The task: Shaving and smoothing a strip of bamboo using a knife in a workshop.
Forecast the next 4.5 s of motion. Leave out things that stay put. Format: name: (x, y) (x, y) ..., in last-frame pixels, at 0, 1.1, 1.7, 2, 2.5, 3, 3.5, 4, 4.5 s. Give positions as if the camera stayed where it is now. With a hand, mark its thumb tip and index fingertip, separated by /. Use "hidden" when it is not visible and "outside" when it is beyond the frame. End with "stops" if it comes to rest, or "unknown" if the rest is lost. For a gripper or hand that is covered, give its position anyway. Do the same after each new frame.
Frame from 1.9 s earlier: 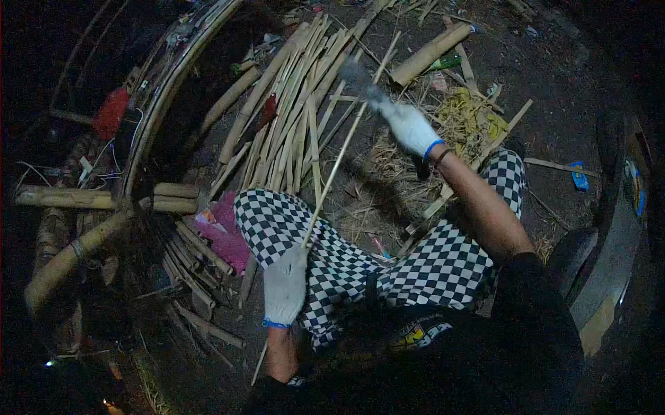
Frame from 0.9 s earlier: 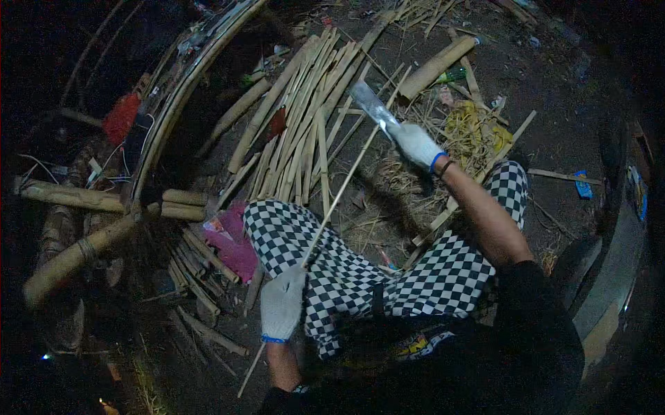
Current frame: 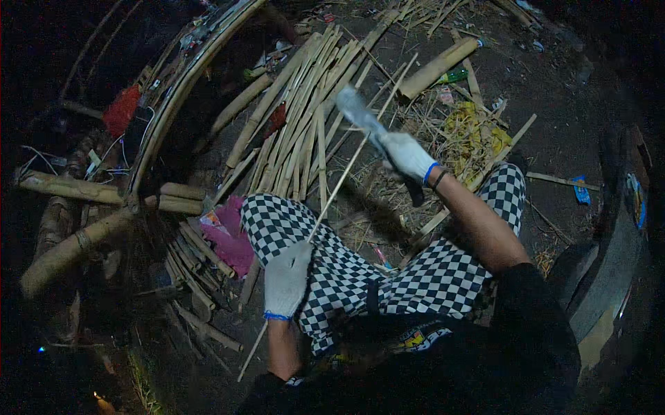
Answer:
large knife with black handle: (377, 135) (341, 161) (375, 142) (389, 123) (357, 146) (372, 132) (344, 152) (404, 116) (421, 98)
long flat bamboo strip: (330, 200) (330, 177) (345, 182) (348, 175) (340, 167) (345, 157) (338, 146) (362, 151) (369, 149)
left hand: (306, 248)/(305, 246) (319, 210)/(319, 210) (329, 224)/(320, 220) (294, 259)/(287, 262) (284, 251)/(282, 261) (295, 235)/(290, 246) (305, 214)/(300, 219) (309, 239)/(310, 246) (295, 267)/(293, 269)
right hand: (380, 130)/(384, 160) (346, 162)/(347, 170) (366, 139)/(361, 147) (392, 118)/(388, 132) (363, 148)/(370, 150) (365, 146)/(361, 147) (352, 158)/(355, 158) (404, 113)/(395, 128) (418, 94)/(417, 116)

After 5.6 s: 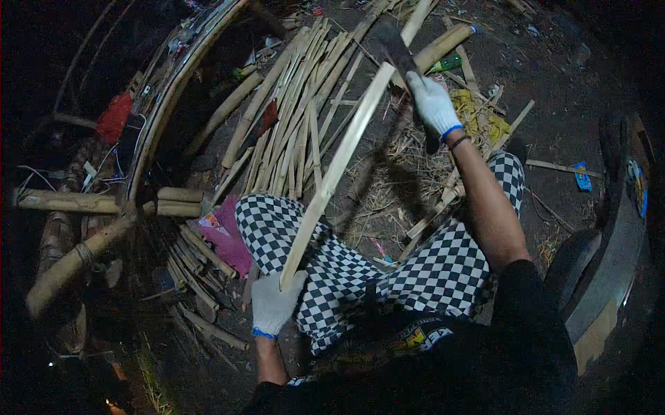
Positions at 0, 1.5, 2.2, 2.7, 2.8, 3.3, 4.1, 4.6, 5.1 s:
large knife with black handle: (408, 73) (395, 91) (393, 84) (404, 77) (383, 95) (385, 88) (363, 117) (341, 148) (350, 124)
long flat bamboo strip: (354, 133) (351, 136) (356, 139) (359, 139) (352, 136) (351, 131) (346, 133) (322, 151) (341, 154)
left hand: (302, 275)/(291, 283) (306, 288)/(296, 298) (310, 288)/(299, 295) (313, 281)/(300, 289) (315, 276)/(303, 286) (317, 281)/(305, 286) (319, 259)/(305, 275) (325, 235)/(320, 243) (326, 256)/(311, 264)
right hand: (410, 73)/(410, 87) (392, 89)/(394, 111) (398, 86)/(391, 114) (401, 79)/(395, 96) (383, 93)/(389, 117) (384, 91)/(386, 110) (363, 125)/(366, 126) (347, 154)/(348, 159) (361, 132)/(360, 128)

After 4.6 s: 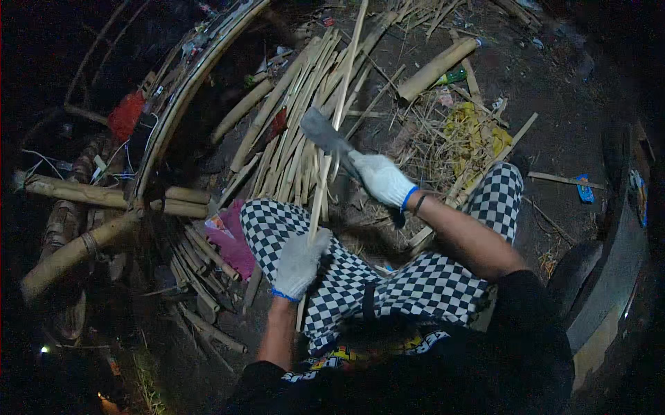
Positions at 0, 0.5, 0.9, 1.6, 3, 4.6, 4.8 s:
large knife with black handle: (348, 155) (357, 131) (371, 118) (358, 134) (360, 148) (365, 170) (373, 161)
long flat bamboo strip: (329, 156) (347, 160) (341, 162) (338, 169) (337, 148) (349, 153) (359, 151)
left hand: (328, 237)/(323, 245) (328, 257)/(313, 265) (321, 253)/(317, 262) (313, 268)/(309, 272) (328, 231)/(317, 239) (331, 191)/(343, 219) (350, 198)/(361, 222)
right hand: (353, 160)/(354, 166) (367, 140)/(366, 136) (371, 129)/(375, 136) (370, 141)/(367, 138) (360, 152)/(366, 165) (352, 191)/(361, 194) (356, 179)/(362, 184)

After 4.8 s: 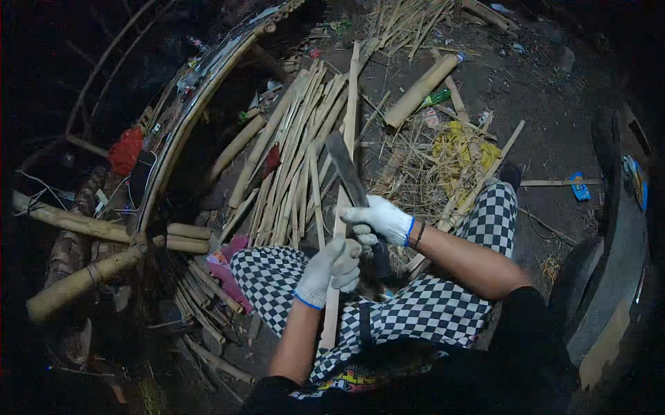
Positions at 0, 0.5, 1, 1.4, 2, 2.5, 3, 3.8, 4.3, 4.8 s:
large knife with black handle: (359, 197) (372, 176) (393, 144) (409, 129) (421, 124) (410, 125) (406, 127) (415, 125) (406, 125) (419, 143)
long flat bamboo strip: (344, 189) (359, 191) (354, 199) (334, 226) (305, 225) (283, 239) (280, 246) (311, 258) (345, 212) (346, 126)
left hand: (338, 234)/(351, 256) (334, 299)/(332, 306) (293, 341)/(295, 350) (239, 380)/(244, 384) (162, 391)/(164, 382) (163, 401)/(138, 392) (147, 408)/(147, 399) outside/(201, 405) (273, 373)/(276, 378) (317, 204)/(328, 216)
right hand: (343, 216)/(349, 219) (356, 186)/(362, 189) (373, 146)/(381, 150) (390, 125)/(395, 132) (409, 110)/(410, 121) (399, 114)/(401, 125) (393, 118)/(393, 125) (406, 115)/(403, 120) (396, 126)/(395, 139) (411, 144)/(403, 150)

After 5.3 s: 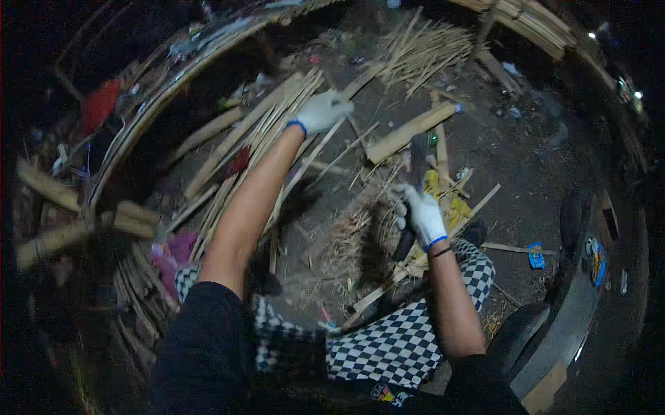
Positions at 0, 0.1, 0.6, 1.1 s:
large knife with black handle: (416, 191) (413, 188) (383, 209) (381, 222)
left hand: (349, 109)/(338, 107) (308, 172)/(301, 165) (268, 233)/(255, 236) (255, 197)/(239, 186)
right hand: (408, 189)/(397, 192) (402, 186)/(392, 190) (378, 210)/(375, 216) (373, 226)/(373, 231)

